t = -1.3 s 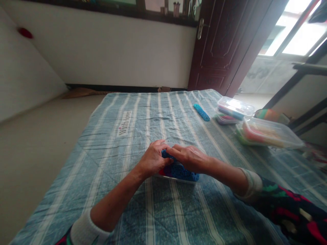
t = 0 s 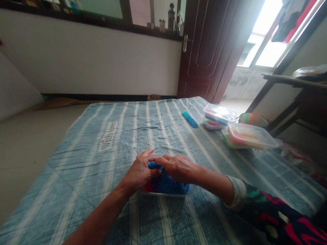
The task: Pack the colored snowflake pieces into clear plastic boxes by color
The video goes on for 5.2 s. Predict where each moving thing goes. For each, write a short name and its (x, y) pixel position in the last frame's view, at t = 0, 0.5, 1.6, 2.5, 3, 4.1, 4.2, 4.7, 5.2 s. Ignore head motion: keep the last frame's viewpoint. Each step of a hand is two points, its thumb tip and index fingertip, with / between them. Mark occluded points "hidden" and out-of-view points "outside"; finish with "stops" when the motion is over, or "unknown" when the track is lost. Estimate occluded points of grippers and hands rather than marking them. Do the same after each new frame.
small bunch of blue snowflake pieces: (155, 165) (162, 169) hidden hidden hidden hidden hidden hidden hidden
small bunch of blue snowflake pieces: hidden hidden (193, 124) (157, 166) (160, 168) (161, 168) (161, 168) (167, 170) hidden
left hand: (161, 172)/(163, 163) (158, 172)/(162, 167) (159, 173)/(162, 168) (162, 174)/(165, 165) (162, 177)/(164, 164) (161, 172)/(168, 167) (161, 172)/(168, 167) (158, 175)/(165, 171) (162, 174)/(165, 171)
right hand: (165, 167)/(154, 162) (176, 139)/(173, 139) (196, 125)/(193, 123) (169, 167)/(165, 171) (171, 170)/(165, 170) (169, 170)/(169, 172) (170, 171)/(169, 173) (191, 125)/(189, 123) (193, 124)/(189, 119)

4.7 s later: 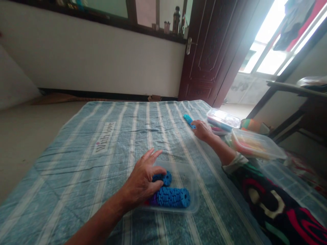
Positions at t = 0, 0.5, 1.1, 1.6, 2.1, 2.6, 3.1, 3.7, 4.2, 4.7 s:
small bunch of blue snowflake pieces: hidden (193, 126) (193, 126) (183, 154) (163, 175) (163, 176) (165, 175) (168, 175) (170, 175) (172, 178)
left hand: (157, 183)/(165, 179) (161, 182)/(165, 179) (161, 182)/(165, 179) (163, 181)/(166, 178) (162, 180)/(169, 174) (161, 184)/(168, 172) (167, 182)/(166, 172) (168, 181)/(170, 169) (168, 179)/(172, 171) (170, 176)/(170, 178)
right hand: (193, 130)/(191, 127) (195, 128)/(190, 123) (195, 128)/(193, 123) (185, 155)/(184, 153) (177, 176)/(168, 179) (173, 178)/(167, 177) (174, 178)/(165, 175) (176, 175)/(171, 175) (177, 174)/(174, 174) unknown

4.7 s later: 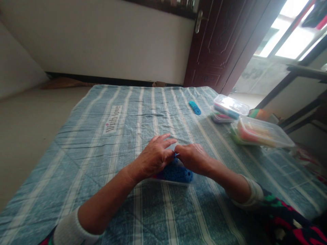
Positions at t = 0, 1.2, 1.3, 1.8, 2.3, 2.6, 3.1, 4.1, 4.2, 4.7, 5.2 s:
small bunch of blue snowflake pieces: hidden (195, 110) (195, 110) (195, 111) (183, 158) (174, 158) (176, 156) (176, 157) (176, 157) (175, 157) hidden

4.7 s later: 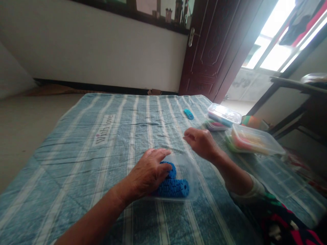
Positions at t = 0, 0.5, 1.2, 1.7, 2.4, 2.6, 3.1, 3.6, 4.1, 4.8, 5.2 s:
small bunch of blue snowflake pieces: hidden (190, 116) (183, 123) (174, 171) (174, 167) (174, 168) (173, 168) (171, 170) (171, 171) hidden hidden
left hand: (166, 170)/(168, 172) (167, 171)/(168, 174) (167, 171)/(169, 172) (168, 172)/(172, 170) (168, 173)/(172, 169) (167, 173)/(172, 169) (169, 174)/(173, 167) (167, 174)/(173, 167) (168, 174)/(170, 171) stops
right hand: (185, 137)/(184, 138) (188, 118)/(192, 119) (187, 124)/(186, 124) (182, 164)/(178, 171) (179, 168)/(174, 167) (179, 168)/(174, 165) (178, 168)/(172, 163) (175, 168)/(171, 165) (190, 126)/(188, 124) (186, 117)/(187, 114) (191, 117)/(189, 113)

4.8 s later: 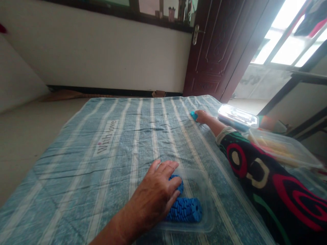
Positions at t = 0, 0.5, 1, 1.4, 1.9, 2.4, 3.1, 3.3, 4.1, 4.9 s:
small bunch of turquoise snowflake pieces: (196, 117) (197, 117) (194, 119) (192, 183) (180, 183) (180, 185) (183, 181) (183, 182) (187, 185) (184, 184)
left hand: (177, 190)/(178, 188) (178, 189)/(179, 186) (178, 189)/(179, 187) (179, 188)/(181, 181) (180, 189)/(183, 182) (182, 191)/(184, 180) (184, 192)/(182, 183) (182, 189)/(183, 180) (182, 189)/(185, 180) (184, 189)/(182, 183)
right hand: (193, 120)/(195, 116) (198, 119)/(196, 114) (195, 122)/(193, 119) (195, 182)/(192, 187) (190, 185)/(184, 190) (187, 186)/(184, 189) (190, 189)/(191, 192) (189, 189)/(190, 192) (191, 181)/(191, 185) (193, 134)/(192, 133)

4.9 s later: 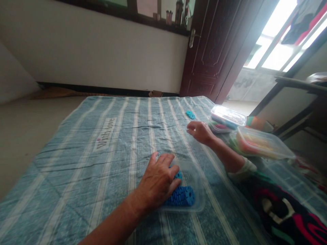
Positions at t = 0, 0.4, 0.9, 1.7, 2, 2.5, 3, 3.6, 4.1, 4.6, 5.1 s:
small bunch of turquoise snowflake pieces: hidden (191, 115) (192, 115) (181, 175) (180, 175) (179, 174) (180, 174) (179, 174) (179, 178) hidden hidden
small stack of turquoise snowflake pieces: hidden hidden hidden (189, 114) (189, 114) (189, 114) (189, 114) (189, 114) (189, 114) (184, 113) (191, 131)
left hand: (179, 180)/(177, 175) (178, 181)/(176, 175) (178, 181)/(177, 175) (179, 179)/(177, 171) (179, 178)/(178, 172) (178, 181)/(179, 168) (181, 182)/(180, 168) (176, 180)/(181, 167) (177, 180)/(178, 176) stops
right hand: (188, 131)/(187, 131) (193, 116)/(194, 116) (192, 116)/(192, 116) (190, 172)/(188, 181) (186, 175)/(185, 181) (188, 175)/(182, 177) (186, 172)/(181, 173) (185, 171)/(180, 168) (192, 128)/(189, 126) (182, 117)/(183, 114) (189, 140)/(186, 139)

